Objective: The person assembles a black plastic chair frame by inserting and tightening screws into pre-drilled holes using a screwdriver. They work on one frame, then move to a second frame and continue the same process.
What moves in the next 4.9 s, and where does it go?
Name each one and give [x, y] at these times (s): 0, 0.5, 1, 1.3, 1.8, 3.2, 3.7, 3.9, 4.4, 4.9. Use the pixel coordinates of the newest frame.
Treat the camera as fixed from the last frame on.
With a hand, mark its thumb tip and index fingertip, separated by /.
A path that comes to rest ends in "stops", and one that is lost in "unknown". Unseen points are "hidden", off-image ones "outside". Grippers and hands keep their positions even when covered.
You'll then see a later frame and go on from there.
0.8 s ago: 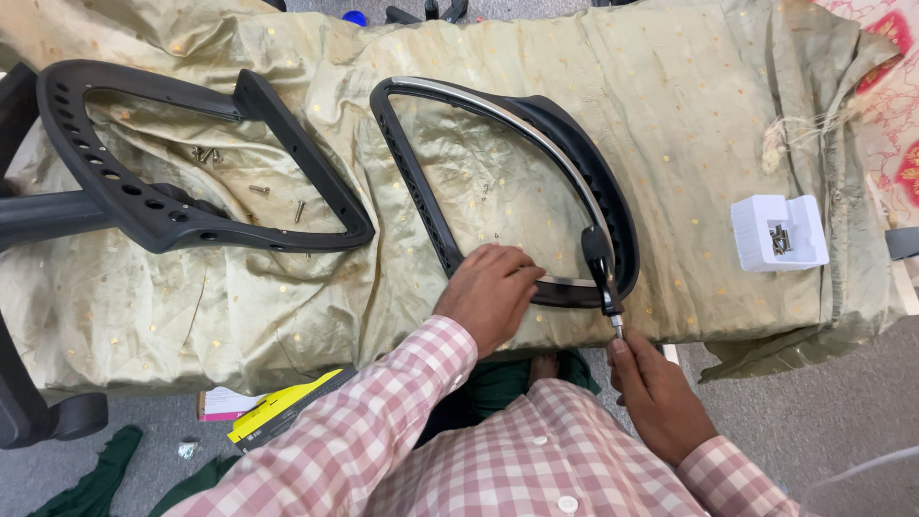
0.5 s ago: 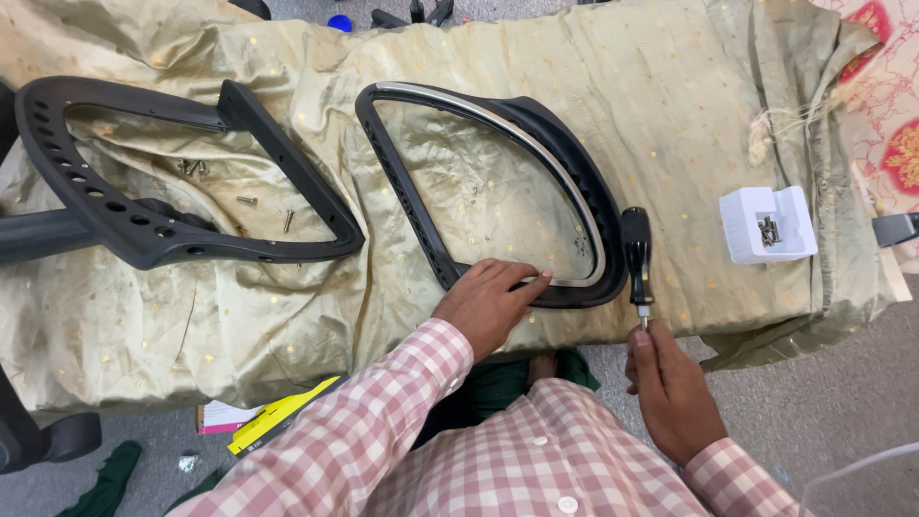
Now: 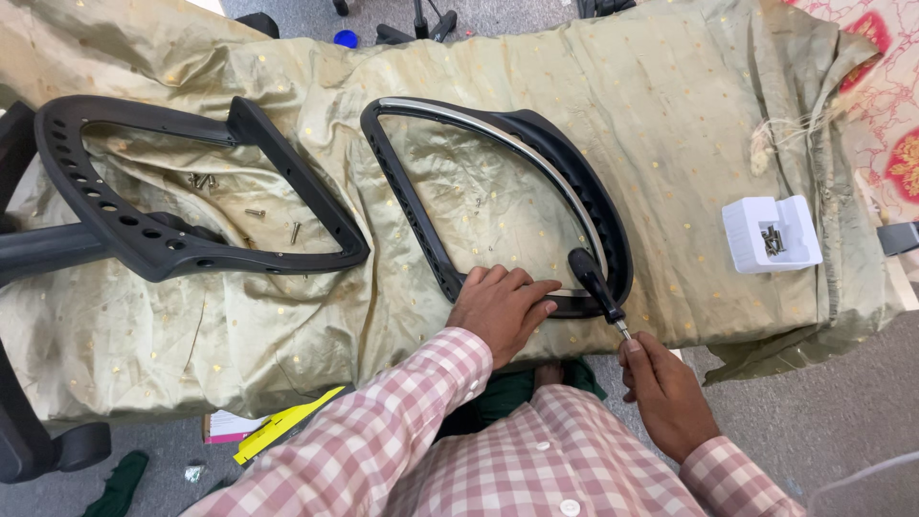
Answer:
black-handled screwdriver: [606, 302] [588, 244] [594, 243] [582, 239] [605, 288] [600, 214] [563, 190] [546, 161] [519, 180] [591, 161]
left hand: [549, 307]/[554, 288] [536, 291]/[552, 289] [534, 293]/[553, 289] [531, 291]/[552, 287] [532, 290]/[553, 287] [540, 293]/[540, 161] [532, 297]/[506, 167] [533, 291]/[510, 192] [503, 226]/[513, 179] [506, 240]/[533, 148]
right hand: [628, 341]/[622, 369] [602, 282]/[595, 297] [611, 285]/[605, 302] [606, 280]/[599, 295] [619, 331]/[612, 356] [612, 258]/[605, 281] [578, 222]/[580, 250] [563, 201]/[559, 218] [538, 217]/[537, 231] [571, 211]/[561, 237]

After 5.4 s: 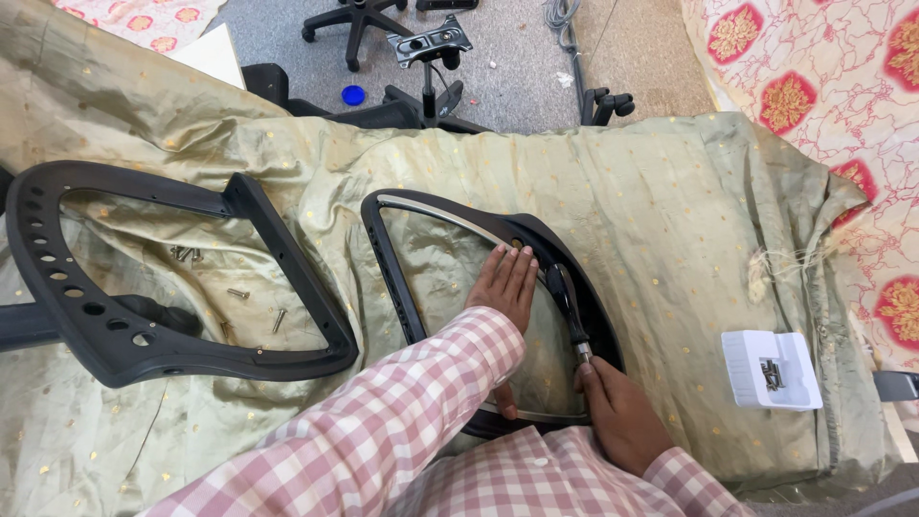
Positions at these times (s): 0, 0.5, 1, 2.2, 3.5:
black-handled screwdriver: [573, 319] [507, 211] [429, 229] [509, 306] [508, 330]
left hand: [496, 372]/[533, 261] [521, 315]/[533, 270] [523, 317]/[527, 284] [392, 235]/[410, 219] [385, 213]/[387, 212]
right hand: [586, 366]/[585, 390] [536, 258]/[535, 266] [456, 248]/[468, 255] [539, 341]/[531, 348] [535, 358]/[539, 364]

